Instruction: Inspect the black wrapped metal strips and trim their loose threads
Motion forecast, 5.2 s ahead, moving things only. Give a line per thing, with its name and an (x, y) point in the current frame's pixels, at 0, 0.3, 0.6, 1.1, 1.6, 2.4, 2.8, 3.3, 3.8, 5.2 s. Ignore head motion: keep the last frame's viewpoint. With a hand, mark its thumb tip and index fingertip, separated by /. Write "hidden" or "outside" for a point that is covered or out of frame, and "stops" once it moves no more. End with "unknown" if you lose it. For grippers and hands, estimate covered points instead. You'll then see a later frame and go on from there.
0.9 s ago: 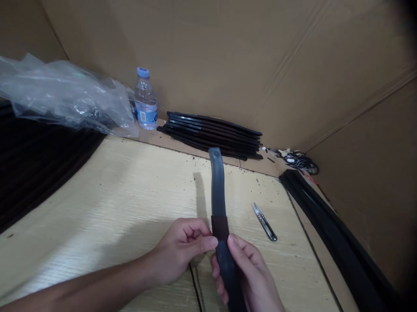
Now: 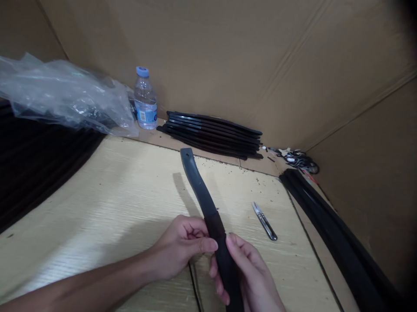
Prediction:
curved black metal strip with cord wrapping: (219, 240) (219, 240) (217, 246) (201, 254) (212, 251) (223, 243) (222, 241) (215, 234) (218, 240) (216, 228)
left hand: (221, 246)/(226, 250) (217, 246)/(224, 245) (219, 243)/(221, 247) (217, 238)/(214, 243) (217, 239)/(217, 240) (220, 253)/(230, 251) (222, 251)/(226, 259) (215, 241)/(215, 237) (223, 250)/(228, 251) (212, 227)/(199, 237)
right hand: (225, 233)/(219, 252) (227, 234)/(224, 254) (228, 244)/(226, 263) (215, 257)/(210, 273) (221, 253)/(226, 272) (230, 238)/(224, 264) (231, 236)/(221, 259) (222, 260)/(218, 239) (211, 283)/(221, 267) (230, 239)/(224, 246)

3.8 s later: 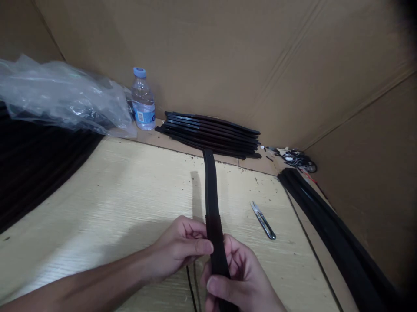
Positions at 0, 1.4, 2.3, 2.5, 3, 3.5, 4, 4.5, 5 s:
curved black metal strip with cord wrapping: (216, 240) (214, 228) (210, 228) (210, 220) (208, 221) (203, 221) (208, 218) (202, 216) (201, 215)
thin dark wrapping cord: (190, 284) (187, 277) (187, 276) (187, 272) stops
left hand: (220, 250)/(226, 251) (210, 227)/(198, 237) (209, 229)/(196, 235) (205, 217)/(193, 228) (207, 224)/(198, 233) (205, 221)/(201, 235) (205, 215)/(193, 235) (207, 224)/(203, 235) (206, 225)/(199, 236)
right hand: (209, 283)/(219, 267) (228, 239)/(222, 246) (226, 245)/(221, 251) (224, 242)/(214, 233) (215, 262)/(216, 254) (218, 260)/(206, 236) (228, 238)/(222, 243) (215, 260)/(206, 242) (220, 255)/(211, 230)

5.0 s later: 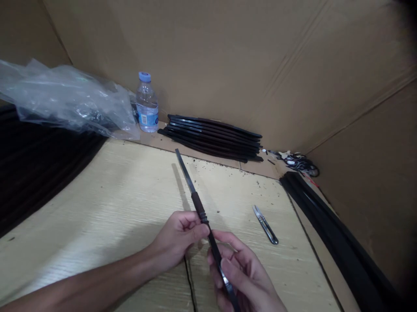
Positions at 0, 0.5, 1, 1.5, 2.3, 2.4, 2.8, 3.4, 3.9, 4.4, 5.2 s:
curved black metal strip with cord wrapping: (204, 218) (210, 218) (206, 217) (203, 214) (210, 215) (208, 214) (209, 216) (205, 218) (211, 214) (205, 215) (208, 217)
left hand: (209, 228)/(202, 240) (210, 222)/(196, 240) (211, 232)/(203, 239) (210, 231)/(202, 240) (211, 224)/(207, 239) (213, 230)/(210, 239) (211, 230)/(198, 245) (212, 235)/(202, 245) (212, 226)/(203, 243) (214, 235)/(212, 243) (214, 238)/(203, 250)
right hand: (223, 259)/(214, 233) (222, 253)/(220, 245) (212, 274)/(206, 245) (225, 251)/(215, 238) (226, 254)/(222, 238) (222, 260)/(218, 233) (218, 261)/(215, 241) (217, 278)/(211, 261) (230, 244)/(227, 247) (215, 268)/(210, 242) (214, 278)/(211, 255)

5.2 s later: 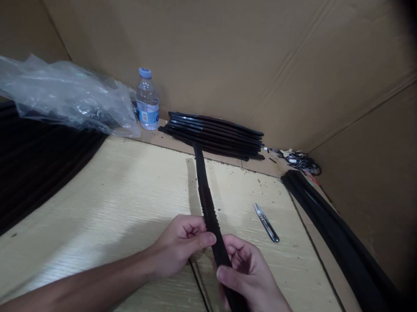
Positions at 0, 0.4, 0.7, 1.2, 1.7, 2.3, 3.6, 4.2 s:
curved black metal strip with cord wrapping: (210, 215) (211, 210) (206, 212) (203, 210) (213, 210) (208, 209) (207, 207) (201, 207)
left hand: (216, 236)/(204, 247) (216, 229)/(210, 242) (219, 240)/(214, 247) (217, 237)/(210, 246) (216, 229)/(212, 249) (218, 233)/(216, 253) (217, 234)/(212, 249) (216, 238)/(203, 245)
right hand: (216, 276)/(212, 253) (229, 249)/(227, 248) (214, 270)/(212, 248) (222, 258)/(219, 239) (227, 248)/(227, 248) (226, 248)/(222, 246) (215, 262)/(212, 247) (221, 261)/(213, 246)

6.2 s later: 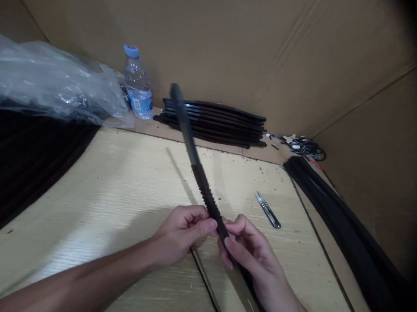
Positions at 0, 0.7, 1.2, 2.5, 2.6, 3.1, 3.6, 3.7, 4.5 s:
curved black metal strip with cord wrapping: (208, 197) (202, 197) (213, 194) (213, 193) (213, 193) (211, 192) (207, 195) (206, 194) (219, 196)
thin dark wrapping cord: (203, 276) (199, 274) (200, 273) (199, 274) (198, 274) (197, 274) (197, 276) (197, 276) (194, 279)
left hand: (217, 222)/(217, 234) (219, 228)/(222, 234) (217, 221)/(216, 242) (218, 223)/(215, 244) (218, 223)/(215, 241) (219, 225)/(217, 237) (221, 225)/(220, 242) (220, 226)/(217, 239) (225, 229)/(222, 233)
right hand: (227, 238)/(229, 236) (224, 239)/(220, 224) (230, 235)/(227, 234) (231, 230)/(229, 236) (226, 234)/(227, 240) (230, 230)/(224, 227) (222, 237)/(228, 236) (231, 232)/(230, 241) (217, 239)/(226, 241)

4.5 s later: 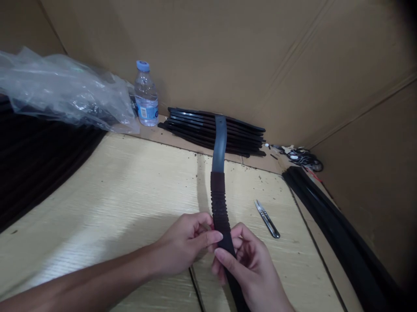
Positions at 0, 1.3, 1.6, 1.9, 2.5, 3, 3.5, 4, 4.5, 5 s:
curved black metal strip with cord wrapping: (220, 203) (216, 209) (216, 209) (217, 209) (216, 209) (217, 209) (218, 212) stops
left hand: (225, 236)/(223, 240) (226, 234)/(219, 246) (223, 235)/(221, 244) (226, 236)/(222, 244) (220, 227)/(211, 243) (225, 236)/(225, 242) (226, 240)/(226, 246) (224, 240)/(228, 245) (223, 241)/(225, 246) (222, 235)/(223, 243)
right hand: (218, 246)/(226, 248) (225, 230)/(225, 252) (223, 231)/(223, 254) (227, 229)/(227, 247) (223, 224)/(223, 246) (226, 228)/(217, 248) (227, 230)/(224, 248) (229, 227)/(214, 250) (230, 230)/(214, 261) (225, 227)/(222, 273)

